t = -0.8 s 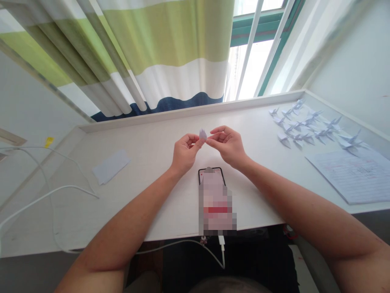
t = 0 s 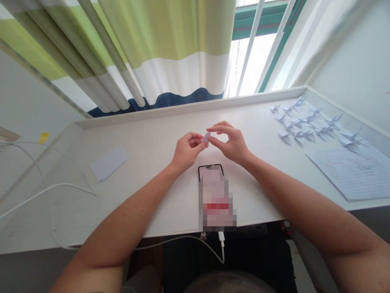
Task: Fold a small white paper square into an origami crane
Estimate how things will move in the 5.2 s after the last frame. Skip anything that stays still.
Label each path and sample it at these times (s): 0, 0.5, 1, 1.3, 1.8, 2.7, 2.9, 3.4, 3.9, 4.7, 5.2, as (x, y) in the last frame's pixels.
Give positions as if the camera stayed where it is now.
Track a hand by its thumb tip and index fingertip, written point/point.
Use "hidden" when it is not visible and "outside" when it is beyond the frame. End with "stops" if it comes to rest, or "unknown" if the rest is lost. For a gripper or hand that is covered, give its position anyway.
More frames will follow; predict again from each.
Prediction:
right hand: (207, 138)/(206, 132) (210, 136)/(207, 138) (202, 142)/(202, 139) (206, 138)/(204, 142) (210, 133)/(208, 130) (208, 136)/(210, 144) (214, 129)/(212, 141) (213, 137)/(209, 141) (214, 136)/(210, 140) (209, 134)/(213, 144) (205, 141)/(202, 142)

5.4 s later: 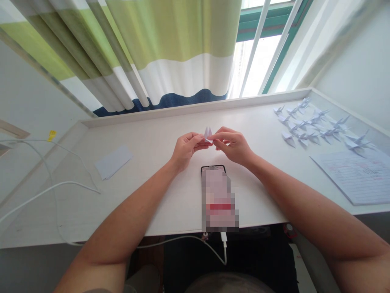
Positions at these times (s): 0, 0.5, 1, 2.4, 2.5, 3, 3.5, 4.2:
small white partly folded origami paper: (208, 136) (209, 137) (209, 136) (213, 132) (212, 132) (211, 132) (215, 132) (211, 131)
left hand: (207, 135)/(204, 141) (213, 142)/(204, 142) (213, 139)/(203, 140) (211, 139)/(212, 138) (214, 141)/(212, 136) (210, 137)/(208, 136) (213, 138)/(210, 140) (212, 136)/(206, 133)
right hand: (211, 141)/(207, 144) (207, 144)/(216, 137) (205, 145)/(212, 132) (210, 135)/(213, 139) (211, 132)/(213, 138) (209, 137)/(213, 134) (212, 137)/(211, 140) (209, 136)/(210, 124)

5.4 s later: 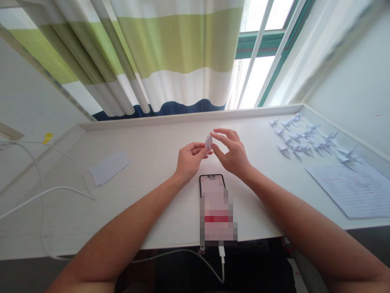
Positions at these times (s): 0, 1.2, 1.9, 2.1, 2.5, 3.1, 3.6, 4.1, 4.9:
small white partly folded origami paper: (208, 142) (206, 141) (210, 145) (210, 145) (208, 149) (207, 151) (206, 153) (207, 151) (209, 149)
left hand: (213, 146)/(208, 147) (208, 142)/(204, 144) (212, 145)/(208, 148) (212, 146)/(207, 149) (211, 146)/(204, 146) (211, 146)/(208, 149) (209, 145)/(206, 145) (197, 139)/(204, 142) (207, 145)/(205, 145)
right hand: (214, 144)/(207, 136) (217, 144)/(214, 139) (207, 148)/(210, 153) (208, 148)/(212, 154) (204, 151)/(211, 158) (204, 154)/(210, 158) (202, 155)/(207, 159) (205, 152)/(209, 158) (208, 151)/(212, 156)

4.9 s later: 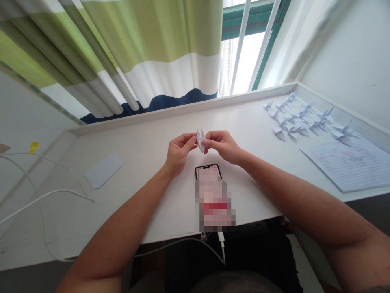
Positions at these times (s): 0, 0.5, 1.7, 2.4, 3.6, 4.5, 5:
left hand: (198, 137)/(197, 137) (201, 138)/(201, 139) (203, 142)/(201, 144) (203, 139)/(199, 144) (204, 138)/(200, 143) (207, 140)/(203, 143) (204, 141)/(203, 144)
right hand: (199, 142)/(205, 148) (201, 143)/(206, 147) (201, 147)/(208, 151) (197, 145)/(207, 149) (195, 146)/(206, 150) (198, 140)/(203, 145) (205, 138)/(201, 134)

